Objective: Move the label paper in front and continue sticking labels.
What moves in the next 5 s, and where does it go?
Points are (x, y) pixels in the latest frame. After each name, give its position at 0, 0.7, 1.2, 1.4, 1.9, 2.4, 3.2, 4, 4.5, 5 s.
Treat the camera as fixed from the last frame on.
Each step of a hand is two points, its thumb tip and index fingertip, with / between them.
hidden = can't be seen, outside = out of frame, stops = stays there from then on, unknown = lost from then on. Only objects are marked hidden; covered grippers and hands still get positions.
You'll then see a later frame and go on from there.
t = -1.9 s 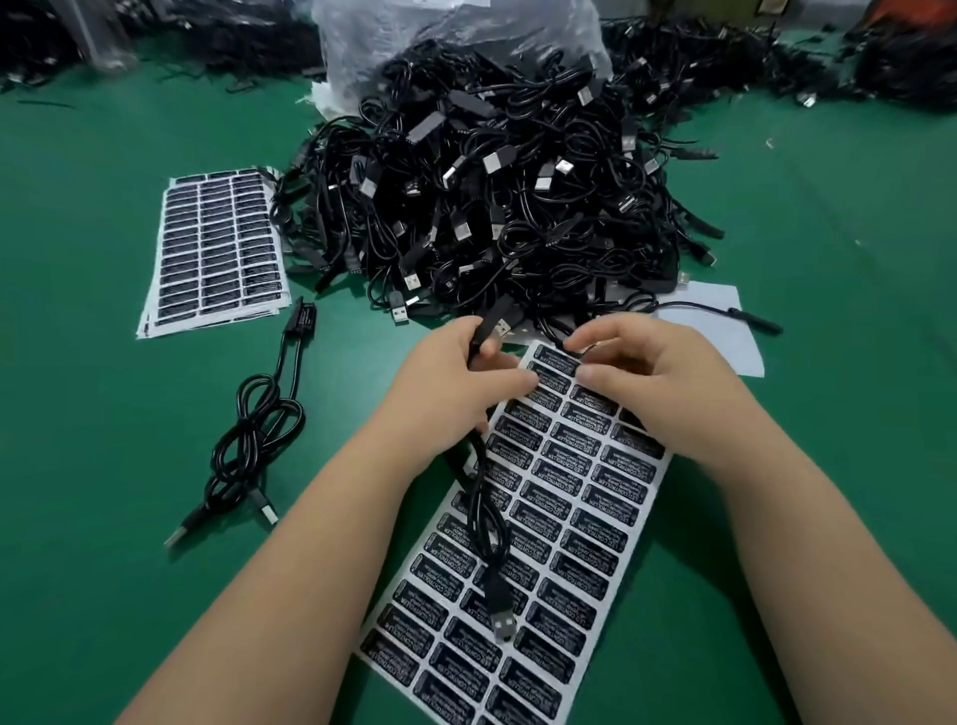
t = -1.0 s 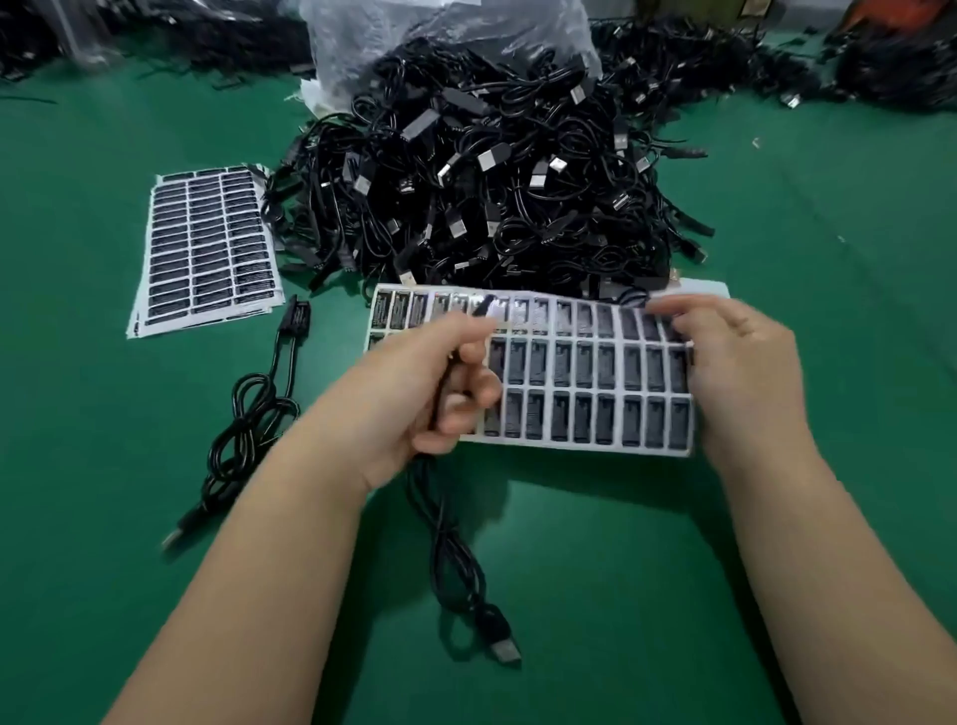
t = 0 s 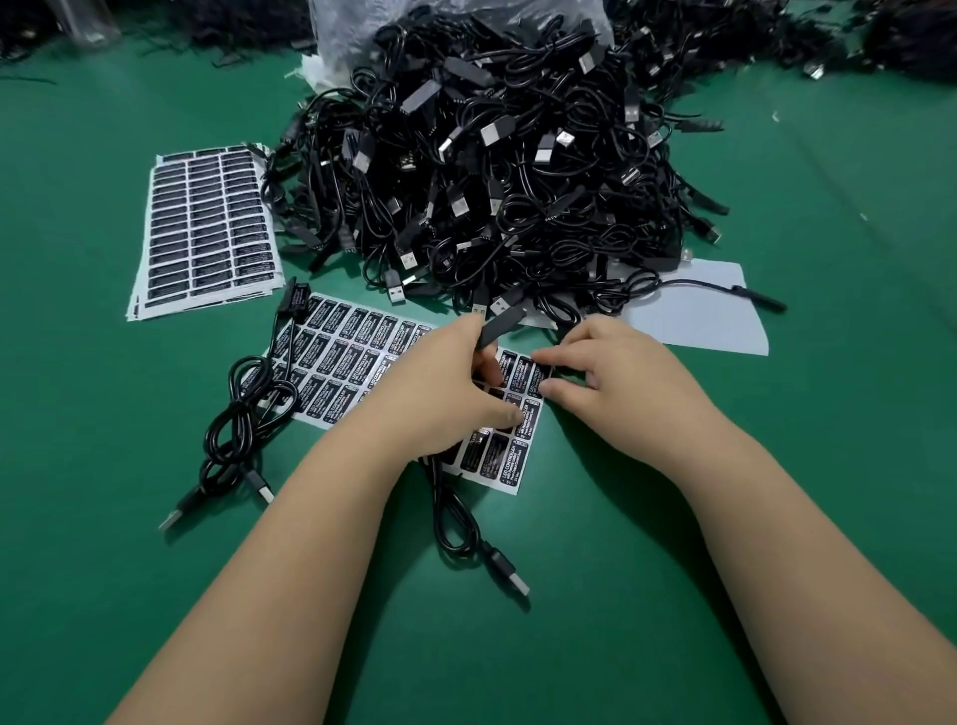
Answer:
coiled black USB cable: (447, 493) (448, 491) (449, 487) (456, 484) (453, 473) stops
small black label sticker: (538, 380) (544, 381) (569, 303) (568, 281) (556, 318) (541, 340) stops
left hand: (528, 409)/(495, 370) (537, 411)/(505, 365) (520, 345)/(542, 382) (525, 358)/(551, 349) (537, 356)/(533, 332) (534, 356)/(544, 322) (528, 347)/(534, 320) (524, 353)/(532, 323) (525, 350)/(535, 323) (521, 339)/(531, 328)
right hand: (532, 373)/(521, 340) (551, 355)/(537, 353) (548, 333)/(563, 305) (560, 319)/(581, 286) (565, 319)/(574, 322) (555, 336)/(566, 336) (548, 332)/(556, 333) (545, 332)/(553, 333) (532, 335)/(551, 335) (539, 331)/(548, 325)

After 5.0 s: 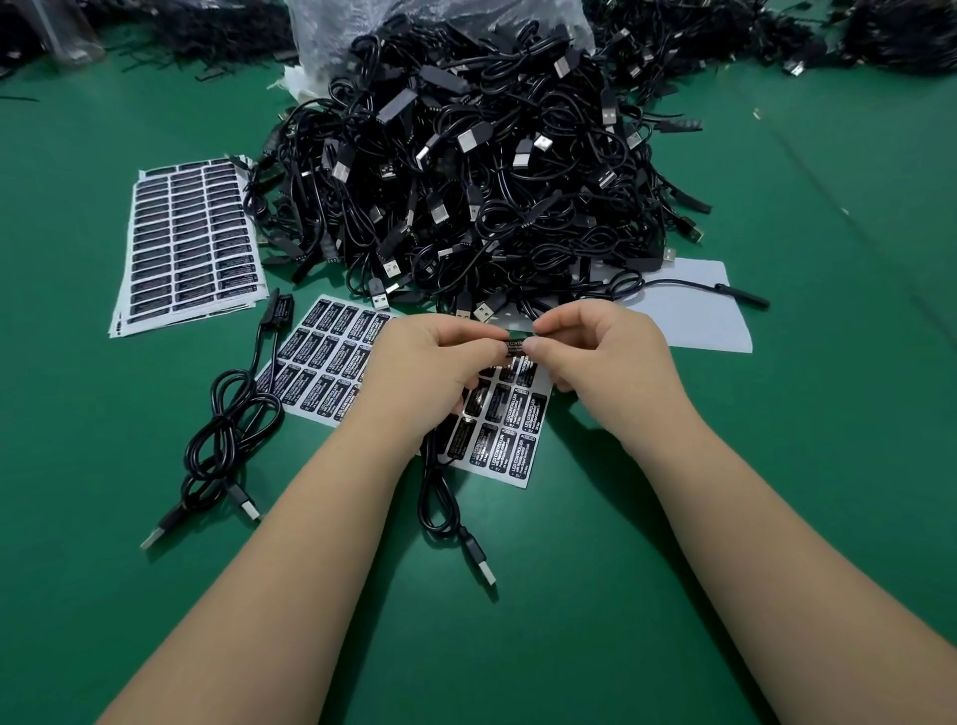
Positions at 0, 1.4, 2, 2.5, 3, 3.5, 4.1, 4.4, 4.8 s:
sheet of black labels: (401, 389) (401, 389) (401, 389) (401, 389) (401, 388) (381, 387) stops
coiled black USB cable: (434, 478) (434, 475) (435, 476) (429, 483) (271, 436) (262, 427) (251, 416) stops
left hand: (504, 344)/(513, 333) (487, 333)/(501, 330) (490, 332)/(509, 324) (461, 300)/(482, 312) (306, 350)/(265, 312) (356, 318)/(320, 243) (507, 427)/(504, 341) stops
right hand: (522, 336)/(529, 329) (511, 336)/(511, 309) (535, 329)/(518, 314) (525, 343)/(514, 326) (505, 374)/(504, 357) (499, 386)/(514, 334) (501, 387)/(496, 366) (502, 385)/(497, 374) (502, 382)/(501, 373)

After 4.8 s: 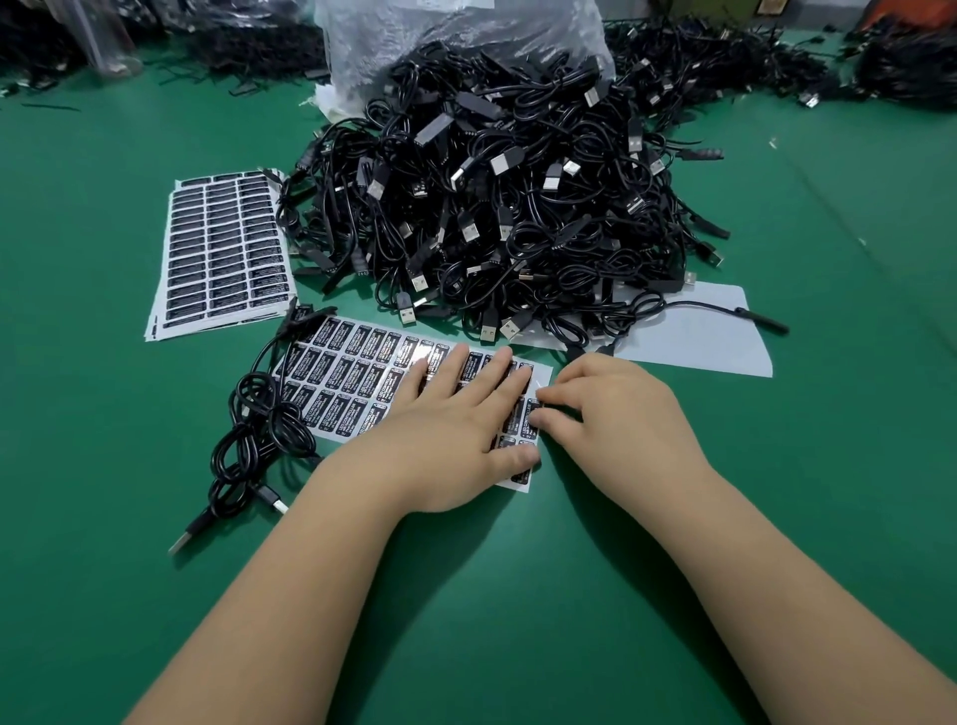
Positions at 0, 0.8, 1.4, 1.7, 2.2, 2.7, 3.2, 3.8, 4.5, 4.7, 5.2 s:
coiled black USB cable: (639, 306) (639, 306) (639, 306) (639, 306) (665, 310) (665, 291) (481, 361) (504, 461) (455, 454) (461, 465) (460, 483)
small black label sticker: (531, 420) (531, 418) (615, 306) (629, 302) (706, 285) (750, 278) (580, 368) (614, 344) (629, 342) (619, 339) (587, 350)
left hand: (536, 441)/(529, 357) (538, 443)/(528, 353) (556, 426)/(543, 359) (527, 371)/(536, 360) (604, 318)/(611, 291) (614, 270)/(600, 291) (459, 336)/(463, 359) (535, 387)/(528, 387) (512, 329)/(459, 375) (522, 355)/(502, 397) (529, 327)/(541, 340)
right hand: (527, 398)/(524, 389) (531, 388)/(523, 392) (618, 323)/(625, 303) (606, 332)/(622, 306) (694, 289)/(709, 297) (753, 290)/(731, 285) (582, 375)/(592, 373) (610, 360)/(615, 345) (625, 365)/(626, 345) (634, 357)/(623, 346) (594, 362)/(591, 356)

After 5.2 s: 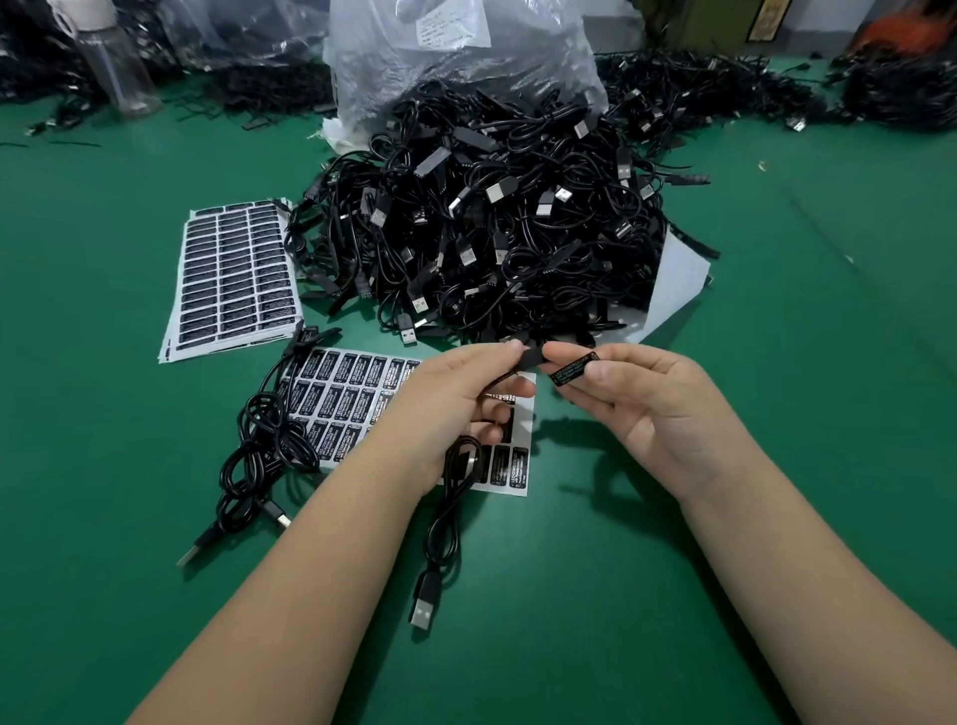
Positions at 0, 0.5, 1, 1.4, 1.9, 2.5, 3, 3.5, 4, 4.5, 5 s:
coiled black USB cable: (452, 493) (452, 506) (457, 536) (457, 534) stops
small black label sticker: (574, 368) (551, 359) (551, 366) (547, 368) (548, 368) (543, 370) (540, 366) (560, 353) (544, 365) stops
left hand: (524, 346)/(535, 359) (530, 380)/(538, 360) (560, 386)/(547, 362) (559, 384)/(548, 353) (558, 382)/(550, 355) (556, 380)/(548, 351) (550, 374)/(551, 349) (549, 378)/(546, 345) (555, 380)/(546, 346) (553, 378)/(548, 346) (546, 373)/(542, 345)
right hand: (584, 379)/(581, 373) (567, 358)/(569, 351) (559, 355)/(573, 359) (559, 355)/(570, 359) (558, 354)/(572, 359) (550, 361)/(568, 360) (549, 358)/(561, 359) (572, 342)/(583, 346) (554, 354)/(565, 357) (553, 356)/(566, 358) (558, 345)/(562, 357)

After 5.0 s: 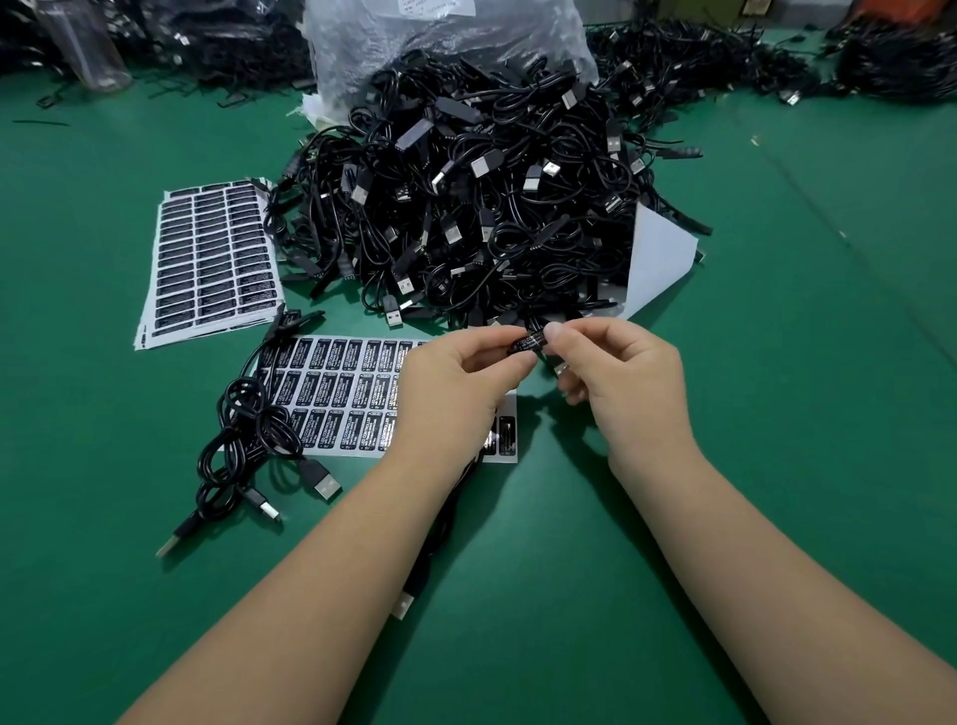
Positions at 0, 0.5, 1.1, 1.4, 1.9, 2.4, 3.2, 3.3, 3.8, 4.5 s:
small black label sticker: (528, 342) (531, 339) (534, 342) (532, 343) (526, 347) (538, 350) (550, 361) stops
left hand: (534, 353)/(530, 323) (531, 352)/(530, 327) (536, 353)/(537, 331) (538, 357)/(535, 333) (538, 355)/(539, 333) (542, 365)/(549, 335) (553, 375)/(550, 343) (553, 375)/(549, 343) (554, 375)/(550, 342) (558, 378)/(557, 351)
right hand: (546, 324)/(550, 335) (584, 312)/(549, 328) (552, 327)/(560, 340) (548, 335)/(544, 308) (546, 342)/(534, 340) (550, 337)/(555, 339) (559, 348)/(568, 349) (559, 351)/(567, 350) (556, 353)/(563, 357) (556, 352)/(561, 357)

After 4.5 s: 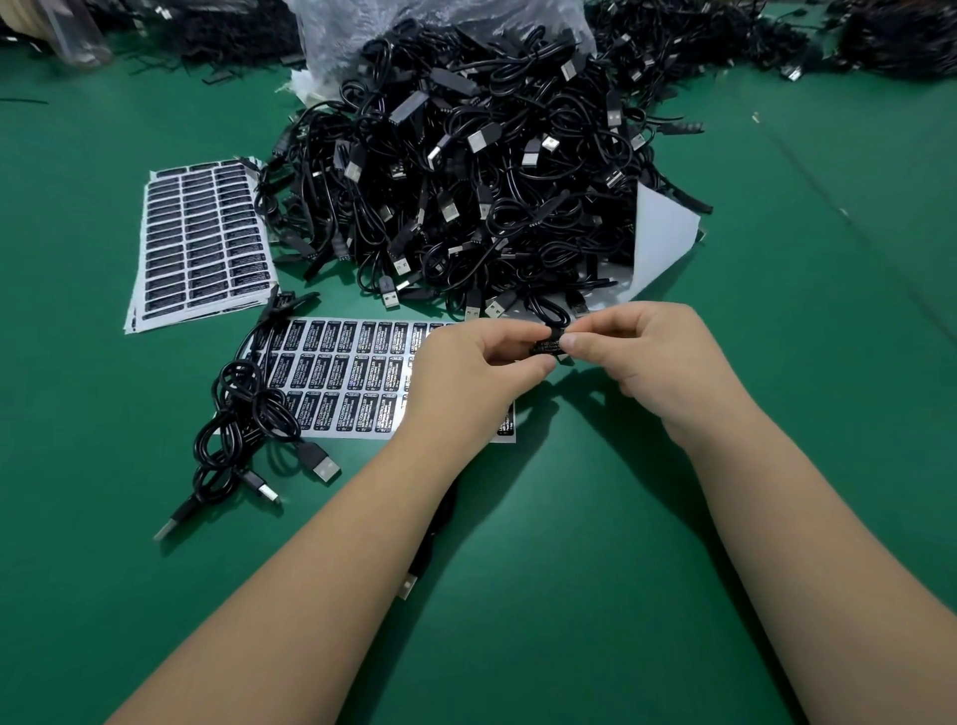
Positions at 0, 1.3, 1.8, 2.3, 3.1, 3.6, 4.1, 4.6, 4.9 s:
coiled black USB cable: (447, 502) (444, 499) (444, 499) (449, 495) (450, 479) (449, 480) (460, 496) stops
small black label sticker: (547, 345) (556, 348) (554, 348) (543, 344) (542, 317) (552, 315) stops
left hand: (558, 357)/(558, 329) (565, 363)/(563, 330) (561, 361)/(558, 328) (544, 350)/(555, 332) (536, 322)/(537, 304) (538, 329)/(552, 314) (550, 342)/(554, 307) (549, 345)/(546, 311) (548, 338)/(551, 318)
right hand: (557, 332)/(562, 337) (561, 336)/(561, 328) (559, 337)/(566, 344) (554, 332)/(557, 341) (558, 308)/(559, 301) (561, 315)/(566, 294) (555, 308)/(556, 317) (562, 314)/(564, 326) (559, 311)/(560, 313)

